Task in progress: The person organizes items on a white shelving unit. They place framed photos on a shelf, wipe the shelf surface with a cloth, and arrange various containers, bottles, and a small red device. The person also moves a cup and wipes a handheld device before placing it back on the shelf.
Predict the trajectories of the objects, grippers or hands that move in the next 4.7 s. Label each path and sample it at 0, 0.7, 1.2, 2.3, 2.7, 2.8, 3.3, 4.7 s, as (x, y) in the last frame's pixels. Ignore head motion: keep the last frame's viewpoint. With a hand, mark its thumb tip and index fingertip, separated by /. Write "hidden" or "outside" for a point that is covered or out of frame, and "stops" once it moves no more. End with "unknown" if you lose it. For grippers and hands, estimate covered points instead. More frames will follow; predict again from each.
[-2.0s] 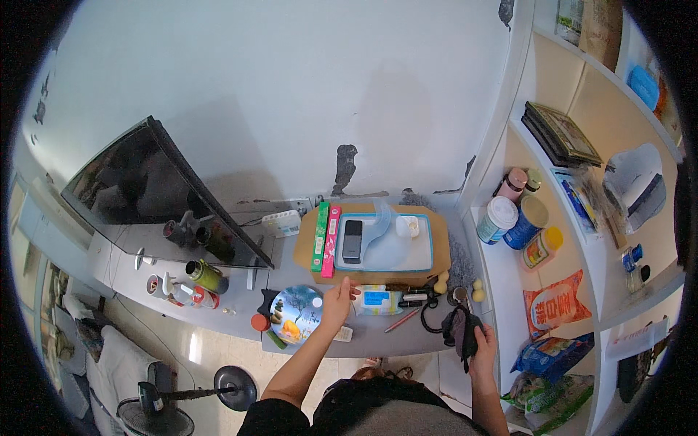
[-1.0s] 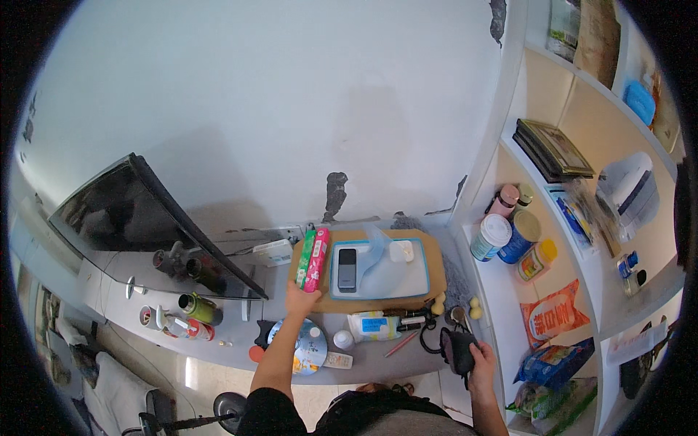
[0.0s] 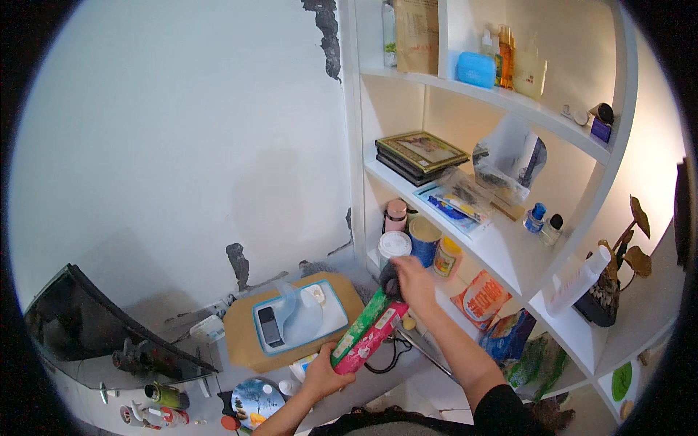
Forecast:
green and pink long boxes: (369, 330) (374, 308) (384, 290) (403, 137) (400, 133) (401, 135) (401, 135) (393, 142)
dark gray-purple cloth: (389, 279) (382, 369) (386, 360) (483, 292) (480, 293) (483, 292) (463, 304) (406, 128)
left hand: (352, 373)/(333, 345) (370, 360)/(343, 330) (378, 346)/(355, 315) (388, 156)/(379, 141) (390, 147)/(387, 126) (392, 143)/(383, 122) (401, 310)/(399, 291) (378, 155)/(362, 145)
right hand: (400, 270)/(395, 263) (369, 328)/(370, 318) (378, 319)/(383, 305) (492, 261)/(493, 256) (492, 262)/(493, 257) (493, 264)/(494, 259) (470, 284)/(470, 279) (401, 130)/(411, 117)

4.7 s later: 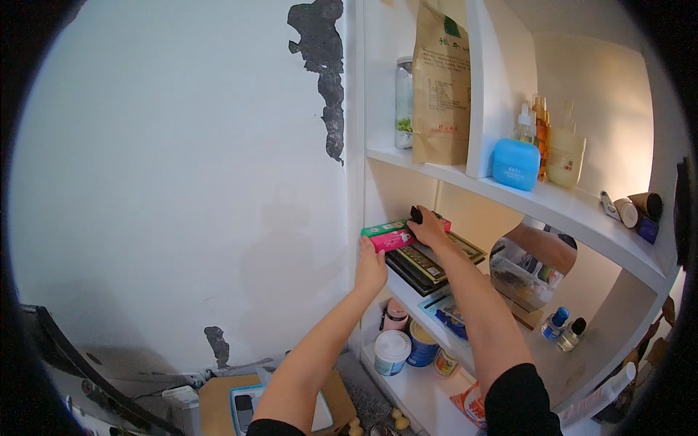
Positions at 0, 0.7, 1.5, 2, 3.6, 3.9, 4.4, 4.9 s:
dark gray-purple cloth: (417, 216) (410, 216) (294, 322) (293, 435) outside hidden hidden hidden
left hand: (382, 250)/(365, 236) (375, 250)/(366, 239) (288, 331)/(298, 326) outside outside unknown
right hand: (411, 219)/(423, 203) (406, 201)/(414, 189) (280, 303)/(297, 288) (306, 426)/(310, 419) outside unknown

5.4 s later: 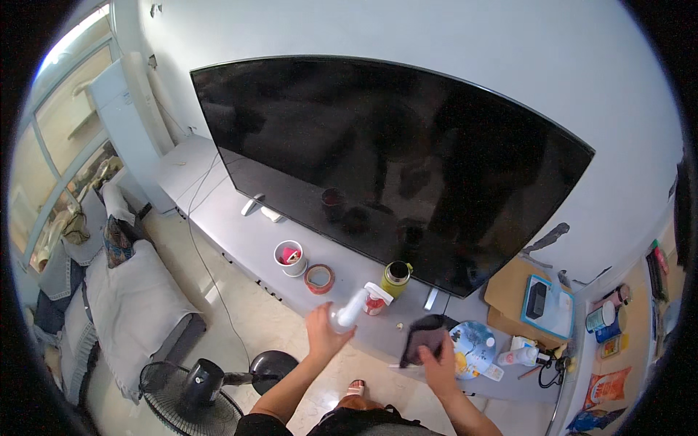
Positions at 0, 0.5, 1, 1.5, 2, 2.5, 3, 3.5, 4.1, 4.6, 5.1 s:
dark gray-purple cloth: (423, 339) (497, 369) (549, 411) (568, 410) (552, 417) (515, 435) (565, 430) (566, 406) (541, 426) (581, 426) hidden
clear spray bottle: (345, 314) (464, 376) (553, 401) (574, 393) (565, 406) (580, 406) (582, 401) (593, 381) (611, 398) (611, 403) (620, 394)
left hand: (353, 327)/(333, 304) (451, 397)/(449, 363) (532, 424)/(544, 389) (548, 420)/(563, 385) (543, 417)/(565, 381) (548, 426)/(580, 381) (559, 419)/(573, 388) (570, 391)/(577, 380) (583, 415)/(609, 376) (591, 421)/(608, 391) (599, 415)/(613, 389)
right hand: (421, 349)/(428, 335) (512, 357)/(515, 350) (530, 430)/(538, 422) (549, 431)/(557, 419) (562, 417)/(560, 396) (562, 422)/(549, 403) (562, 423)/(576, 414) (543, 420)/(554, 419) (569, 424)/(571, 406) (591, 420)/(591, 418) (607, 412)/(614, 409)

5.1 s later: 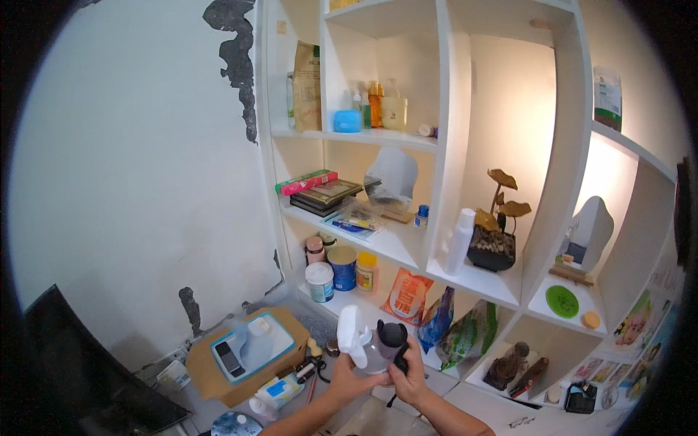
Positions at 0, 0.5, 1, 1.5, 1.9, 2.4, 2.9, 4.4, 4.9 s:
dark gray-purple cloth: (394, 341) (385, 328) (384, 316) (389, 299) (392, 280) (406, 267) (422, 228) (423, 233) (410, 246)
clear spray bottle: (365, 347) (349, 311) (333, 286) (361, 279) (367, 267) (341, 191) (373, 87) (392, 94) (391, 99)
left hand: (385, 374)/(365, 340) (363, 340)/(346, 304) (351, 311)/(332, 283) (370, 301)/(357, 274) (384, 295)/(361, 270) (361, 221)/(335, 192) (390, 109)/(357, 90) (395, 115)/(387, 111) (380, 99)/(378, 103)
right hand: (386, 365)/(393, 351) (391, 329)/(392, 317) (383, 305)/(387, 310) (364, 319)/(383, 282) (363, 307)/(394, 274) (400, 275)/(415, 263) (425, 238)/(435, 223) (425, 243)/(435, 228) (411, 255)/(422, 240)

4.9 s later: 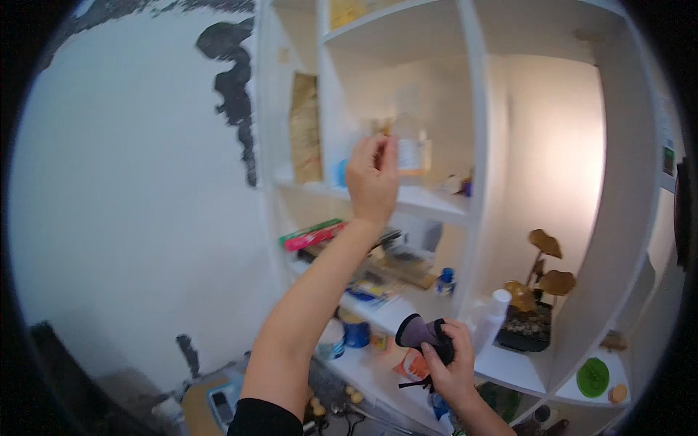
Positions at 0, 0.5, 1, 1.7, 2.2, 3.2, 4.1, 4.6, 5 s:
dark gray-purple cloth: (424, 337) (320, 395) outside outside outside (346, 434) outside (366, 410) (372, 400)
red spray bottle: hidden hidden hidden hidden outside outside (363, 432) (333, 413) (343, 392)
left hand: (392, 146)/(390, 151) (250, 435)/(243, 422) unknown
right hand: (425, 347)/(440, 329) (321, 395)/(322, 380) outside/(260, 435) outside outside outside/(348, 431) (395, 419)/(377, 418) (350, 433)/(378, 406) (361, 414)/(378, 392)

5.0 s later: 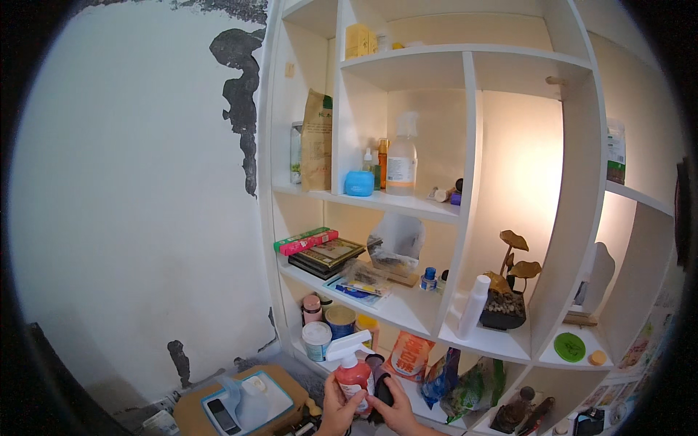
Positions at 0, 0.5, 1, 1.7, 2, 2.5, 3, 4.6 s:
dark gray-purple cloth: (378, 384) (400, 361) (419, 395) (417, 369) (405, 362) (432, 312) (442, 321) (453, 263)
red spray bottle: (353, 377) (378, 364) (408, 364) (393, 349) (350, 326) (355, 210) (389, 165) (387, 164)
left hand: (361, 391)/(344, 373) (391, 380)/(366, 358) (416, 385)/(391, 355) (410, 367)/(373, 344) (370, 342)/(332, 319) (370, 226)/(341, 200) (402, 166)/(376, 152) (392, 175)/(376, 153)
right hand: (370, 398)/(382, 376) (379, 396)/(399, 359) (401, 395)/(412, 358) (401, 379)/(416, 349) (406, 360)/(410, 348) (435, 324)/(442, 308) (444, 334)/(452, 319) (456, 276)/(462, 256)

